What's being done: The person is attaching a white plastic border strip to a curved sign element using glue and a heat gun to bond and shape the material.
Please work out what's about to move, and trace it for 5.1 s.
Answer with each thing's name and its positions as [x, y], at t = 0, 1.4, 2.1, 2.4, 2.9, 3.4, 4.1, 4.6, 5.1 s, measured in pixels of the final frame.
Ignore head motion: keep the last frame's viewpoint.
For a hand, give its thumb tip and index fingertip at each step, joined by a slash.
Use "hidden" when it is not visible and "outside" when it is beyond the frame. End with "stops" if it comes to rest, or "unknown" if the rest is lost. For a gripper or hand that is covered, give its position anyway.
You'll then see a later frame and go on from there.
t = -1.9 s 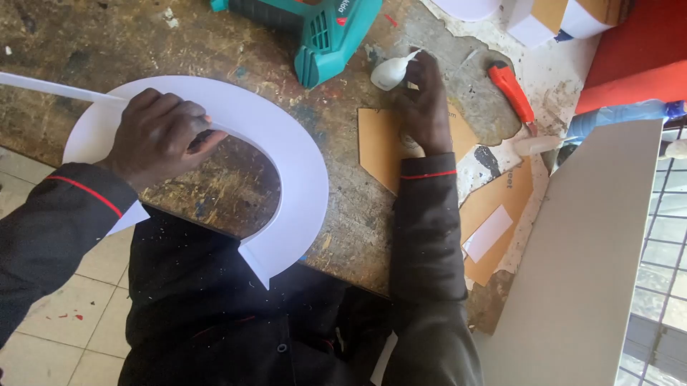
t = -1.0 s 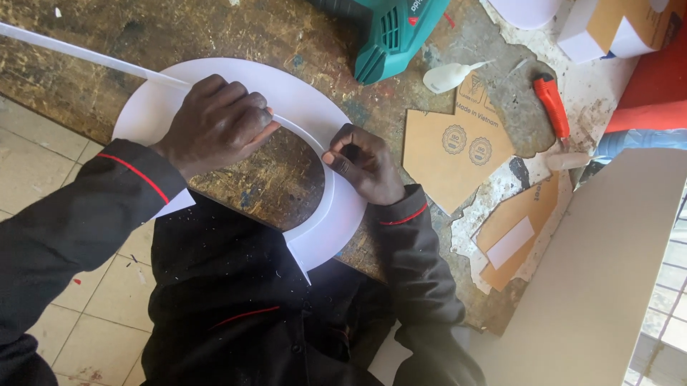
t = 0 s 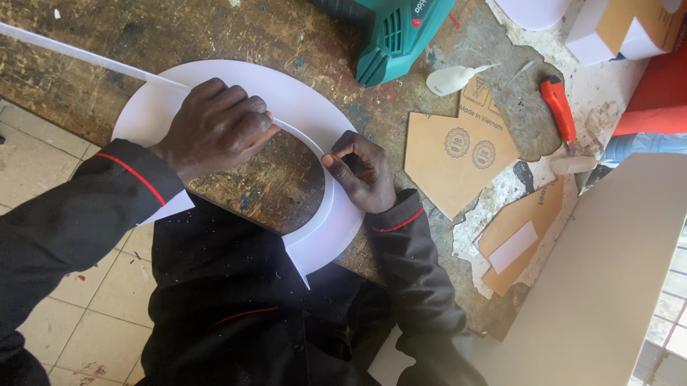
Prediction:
white C-shaped sign letter: [301, 103] [334, 104] [331, 102] [333, 103] [331, 104] [333, 106] stops
long white plastic strip: [180, 87] [221, 76] [217, 75] [220, 75] [222, 77] stops
left hand: [271, 120]/[262, 129] [304, 122]/[296, 126] [303, 123]/[295, 126] [303, 120]/[296, 125] [302, 123]/[293, 124] [308, 121]/[294, 118] [302, 120]/[295, 125] stops
right hand: [328, 156]/[330, 161] [353, 158]/[356, 167] [351, 152]/[355, 165] [353, 152]/[356, 166] [352, 150]/[355, 165] [369, 153]/[353, 166] [367, 147]/[356, 155] [361, 144]/[357, 154] [358, 146]/[356, 155]

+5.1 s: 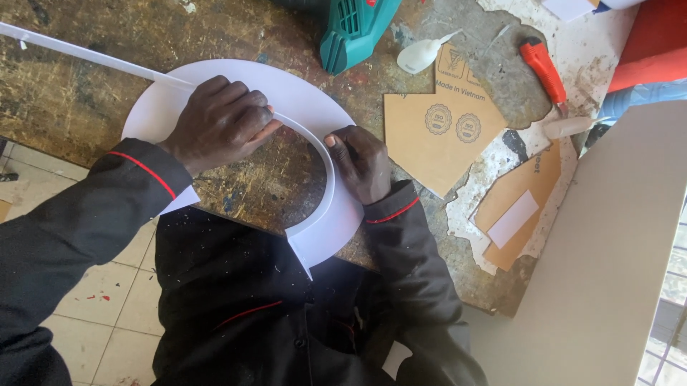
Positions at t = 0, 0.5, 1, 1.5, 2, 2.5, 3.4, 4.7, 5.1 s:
white C-shaped sign letter: [303, 101] [305, 102] [306, 104] [305, 102] [305, 102] [309, 102] stops
right hand: [329, 135]/[330, 145] [327, 136]/[330, 143] [326, 139]/[330, 146] [330, 136]/[326, 141] [330, 135]/[329, 141] [329, 135]/[328, 141] [435, 117]/[439, 106] [348, 144]/[331, 125] [343, 136]/[337, 110]

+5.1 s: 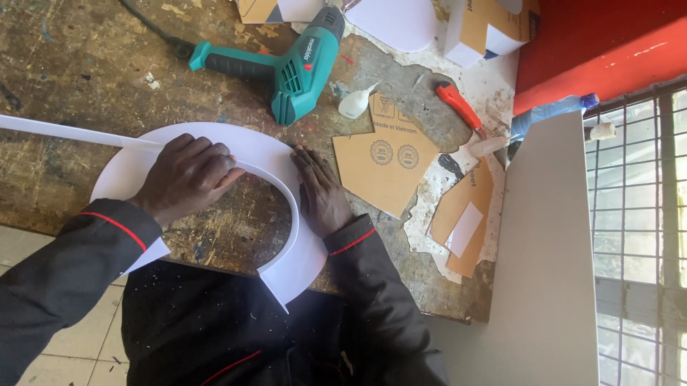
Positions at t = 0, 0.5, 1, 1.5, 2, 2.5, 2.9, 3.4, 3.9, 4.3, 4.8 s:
white C-shaped sign letter: [268, 152] [264, 151] [259, 151] [244, 140] [238, 136] stops
long white plastic strip: [157, 146] [158, 143] [167, 129] [167, 131] [167, 129] [124, 118] [111, 135] [110, 141] stops
left hand: [236, 170]/[229, 167] [237, 171]/[232, 167] [234, 175]/[230, 167] [236, 175]/[229, 167] [233, 174]/[232, 168] [203, 158]/[202, 148] [207, 160]/[203, 157] [204, 158]/[205, 155] stops
right hand: [299, 176]/[290, 154] [299, 181]/[285, 161] [295, 202]/[283, 184] [268, 165]/[257, 161] [250, 173]/[265, 177] [251, 176]/[270, 179] [248, 173]/[265, 179] stops

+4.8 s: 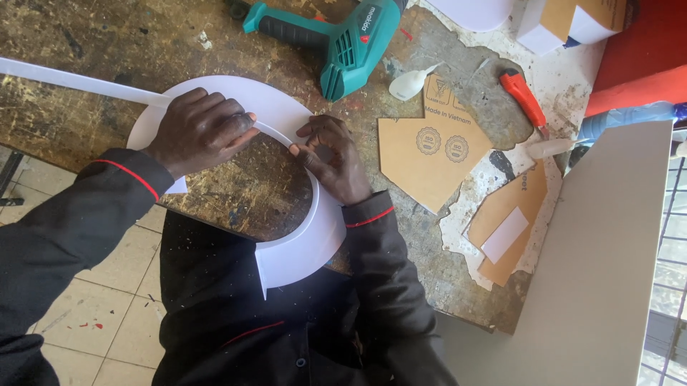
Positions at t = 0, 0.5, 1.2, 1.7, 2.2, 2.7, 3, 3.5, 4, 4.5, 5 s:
white C-shaped sign letter: [283, 110] [283, 112] [288, 115] [296, 118] [296, 119] [297, 119] [298, 118] [303, 116] stops
long white plastic strip: [165, 102] [164, 103] [167, 104] [164, 101] [164, 102] [165, 101] [165, 100] [184, 86] [199, 77] stops
left hand: [251, 121]/[247, 125] [252, 123]/[244, 129] [252, 125]/[245, 131] [253, 129]/[242, 119] [255, 129]/[243, 121] [251, 127]/[246, 124] [251, 127]/[248, 125] [263, 124]/[260, 121] [270, 124]/[263, 121] stops
right hand: [291, 148]/[305, 155] [304, 141]/[305, 147] [323, 134]/[329, 138] [333, 132]/[329, 133] [334, 135]/[328, 135] [334, 145]/[324, 135] [337, 153]/[322, 143] [337, 165]/[326, 146] [337, 160]/[329, 149] [339, 148]/[333, 141] [338, 146]/[333, 143]

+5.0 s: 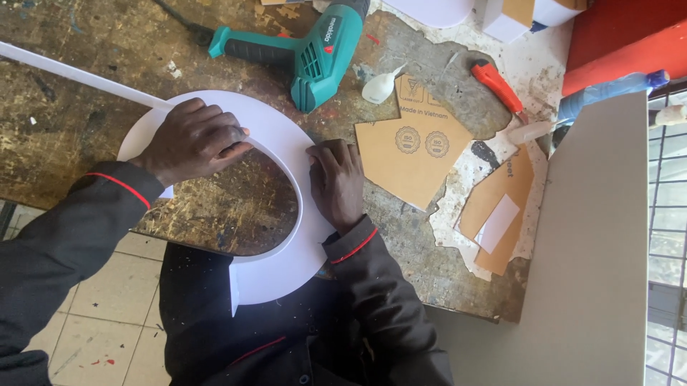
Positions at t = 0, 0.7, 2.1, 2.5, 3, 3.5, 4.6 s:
white C-shaped sign letter: [279, 129] [275, 127] [266, 122] [264, 122] [282, 131] stops
long white plastic strip: [165, 105] [167, 106] [108, 83] [101, 77] [170, 104] stops
brown spray bottle with cream nozzle: hidden hidden [60, 134] [12, 127] [389, 209] [369, 231] [382, 232]
right hand: [315, 157]/[310, 154] [314, 157]/[308, 154] [109, 163]/[100, 146] [18, 154]/outside [433, 183]/[374, 197] [373, 200]/[357, 236] [390, 203]/[370, 232]

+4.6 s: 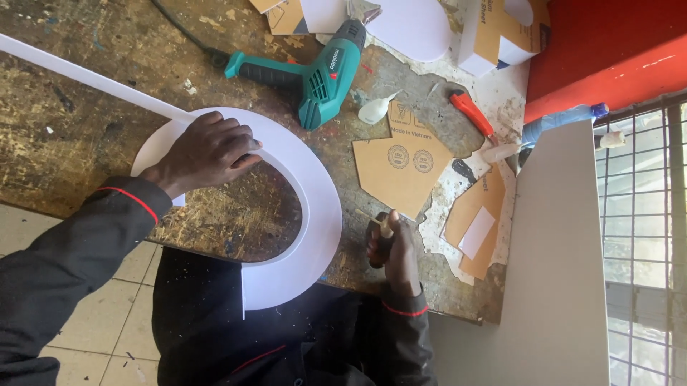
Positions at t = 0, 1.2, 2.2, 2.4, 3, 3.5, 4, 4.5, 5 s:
white C-shaped sign letter: [294, 146] [286, 142] [282, 142] [282, 141] [280, 139] [260, 126] [260, 122] [295, 160] [290, 162]
long white plastic strip: [189, 118] [188, 121] [204, 115] stops
brown spray bottle with cream nozzle: [382, 238] [361, 191] stops
left hand: [256, 157]/[249, 151] [261, 157]/[250, 155] [262, 164]/[253, 159] [265, 165]/[252, 160] [264, 164]/[250, 162] [264, 168]/[255, 158] [260, 163]/[260, 157] [262, 161]/[257, 154] [256, 167]/[254, 157]
right hand: [391, 210]/[372, 237] [317, 168]/[315, 148] [307, 179]/[301, 172] [287, 177]/[283, 175] [282, 180]/[289, 184] [271, 140]/[267, 117] [276, 146]/[259, 124] [341, 142]/[329, 140] [383, 152]/[378, 151]

